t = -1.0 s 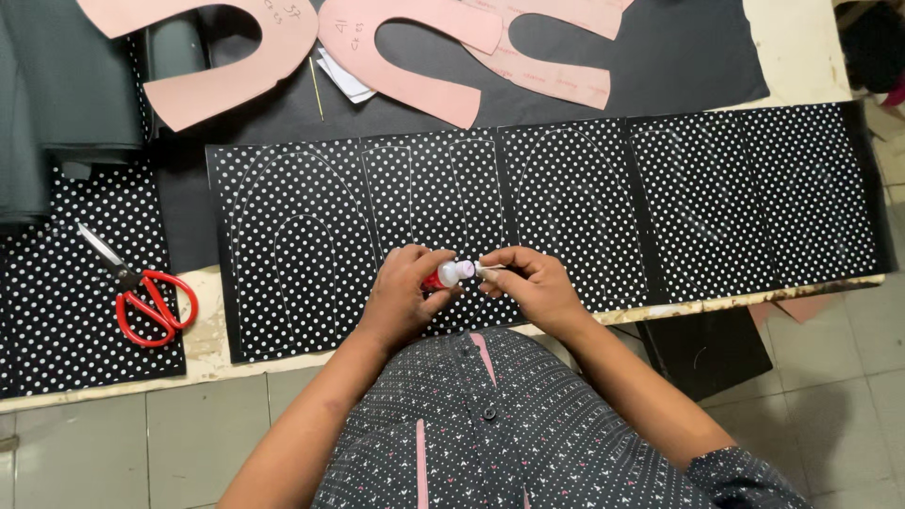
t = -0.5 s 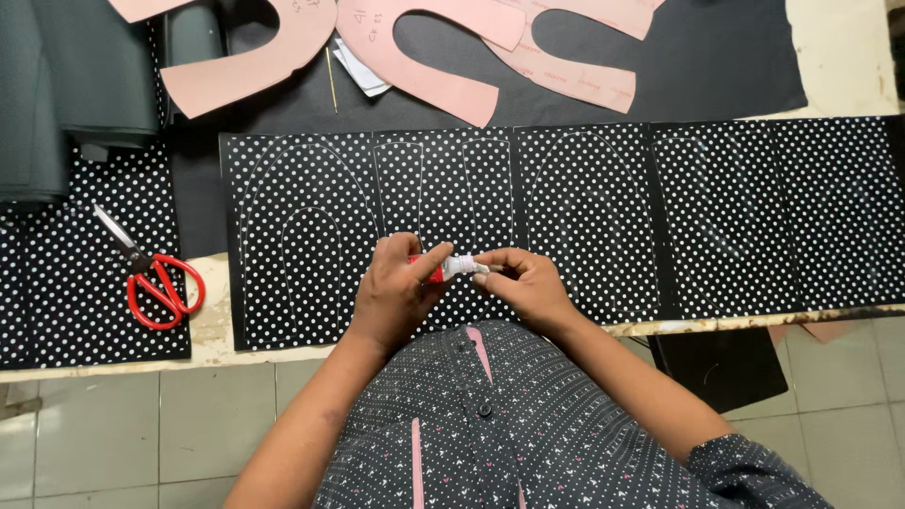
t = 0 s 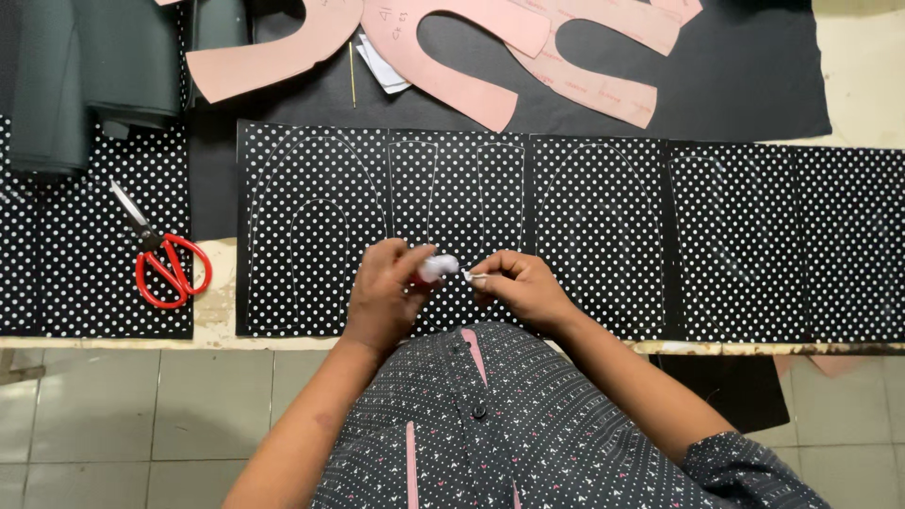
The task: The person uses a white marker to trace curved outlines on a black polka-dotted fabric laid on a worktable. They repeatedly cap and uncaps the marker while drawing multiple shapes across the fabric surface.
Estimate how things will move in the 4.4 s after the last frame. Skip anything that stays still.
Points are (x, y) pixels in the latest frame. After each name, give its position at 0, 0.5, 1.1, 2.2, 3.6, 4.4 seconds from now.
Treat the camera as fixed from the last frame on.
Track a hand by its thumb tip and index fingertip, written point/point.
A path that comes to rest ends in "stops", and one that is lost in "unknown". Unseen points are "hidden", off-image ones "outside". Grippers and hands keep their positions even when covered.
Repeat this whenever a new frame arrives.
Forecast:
small red and white bottle with lilac cap: (434, 270) (316, 260) (310, 272) (333, 234) (314, 228) (314, 228)
small silvery-white metal tool: (479, 276) (516, 226) (487, 157) (501, 201) stops
left hand: (433, 282)/(429, 252) (337, 262)/(308, 237) (333, 268)/(298, 249) (363, 235)/(326, 204) (404, 168)/(404, 87) (398, 171)/(383, 86)
right hand: (480, 276)/(473, 278) (514, 228)/(508, 217) (484, 156)/(489, 151) (474, 257)/(492, 219) (379, 138)/(377, 55) (398, 180)/(412, 81)

